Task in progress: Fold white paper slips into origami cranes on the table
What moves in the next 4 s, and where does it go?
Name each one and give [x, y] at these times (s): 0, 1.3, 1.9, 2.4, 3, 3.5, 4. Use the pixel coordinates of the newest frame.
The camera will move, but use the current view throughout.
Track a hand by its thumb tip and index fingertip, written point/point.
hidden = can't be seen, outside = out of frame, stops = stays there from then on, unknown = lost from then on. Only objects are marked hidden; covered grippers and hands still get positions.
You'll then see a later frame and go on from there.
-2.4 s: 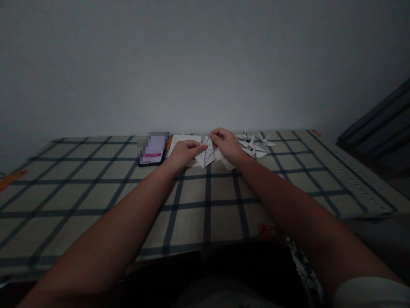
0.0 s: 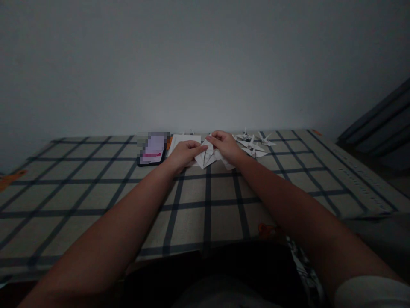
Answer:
partly folded white paper crane: [206, 153] [205, 147] [204, 144] [204, 144] [206, 145] stops
left hand: [209, 147]/[205, 152] [204, 141]/[204, 144] [204, 139]/[204, 140] [203, 140]/[203, 142] [205, 142]/[205, 139] [206, 145]/[202, 132] [208, 147]/[202, 131]

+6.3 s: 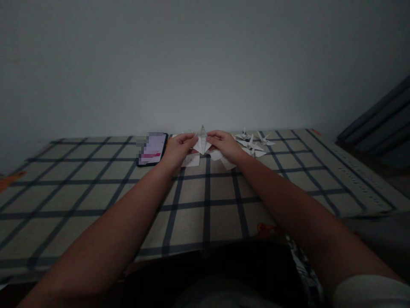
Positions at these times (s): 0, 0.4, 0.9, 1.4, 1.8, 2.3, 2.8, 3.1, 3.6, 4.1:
left hand: [200, 140]/[198, 138] [198, 138]/[198, 140] [200, 142]/[200, 134] [201, 138]/[201, 141] [203, 140]/[202, 143] [203, 139]/[200, 143] [203, 140]/[200, 145] [205, 143]/[201, 147] [204, 145]/[200, 149] [206, 151]/[203, 145]
right hand: [206, 138]/[205, 137] [209, 141]/[204, 139] [206, 138]/[205, 137] [206, 137]/[209, 140] [206, 137]/[211, 141] [203, 140]/[208, 143] [204, 137]/[207, 142] [204, 139]/[209, 144] [203, 143]/[205, 144] [203, 146]/[202, 140]

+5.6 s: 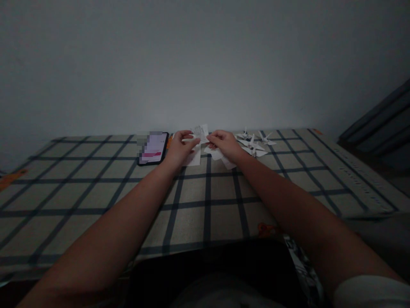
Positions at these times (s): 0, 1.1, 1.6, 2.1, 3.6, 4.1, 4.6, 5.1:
partly folded white paper crane: [201, 136] [203, 142] [204, 142] [201, 143] [200, 144] stops
left hand: [200, 140]/[192, 134] [203, 143]/[205, 144] [201, 140]/[204, 140] [200, 137]/[199, 141] [205, 147]/[201, 134] [204, 143]/[201, 138] [205, 147]/[202, 137] [201, 145]/[196, 134]
right hand: [206, 137]/[209, 141] [202, 147]/[198, 142] [201, 149]/[199, 138] [204, 142]/[200, 143] [207, 147]/[205, 145] [206, 144]/[202, 142] [207, 145]/[203, 146] [204, 143]/[202, 142]

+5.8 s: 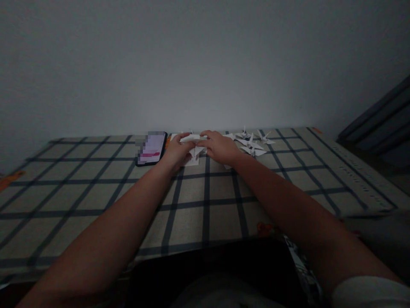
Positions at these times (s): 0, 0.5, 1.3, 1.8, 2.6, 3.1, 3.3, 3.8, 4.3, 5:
left hand: [198, 144]/[191, 134] [197, 147]/[191, 135] [199, 147]/[192, 134] [199, 149]/[194, 134] [200, 147]/[195, 133] [202, 150]/[198, 135] stops
right hand: [207, 150]/[196, 146] [204, 151]/[198, 149] [205, 148]/[202, 148] [200, 149]/[196, 145] [202, 143]/[201, 145] [202, 145]/[200, 145] [201, 146]/[200, 144] [204, 143]/[200, 140] stops

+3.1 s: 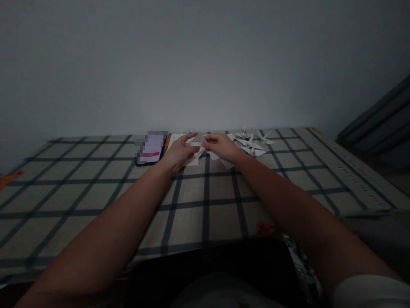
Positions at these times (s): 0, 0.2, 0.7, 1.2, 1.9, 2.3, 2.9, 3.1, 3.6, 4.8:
left hand: [202, 150]/[198, 135] [201, 150]/[199, 135] [204, 148]/[202, 135] [205, 150]/[201, 137] [203, 149]/[201, 137] [202, 141]/[201, 142] [201, 138]/[201, 140] [202, 139]/[200, 143] [202, 140]/[199, 145] [199, 137]/[199, 138]

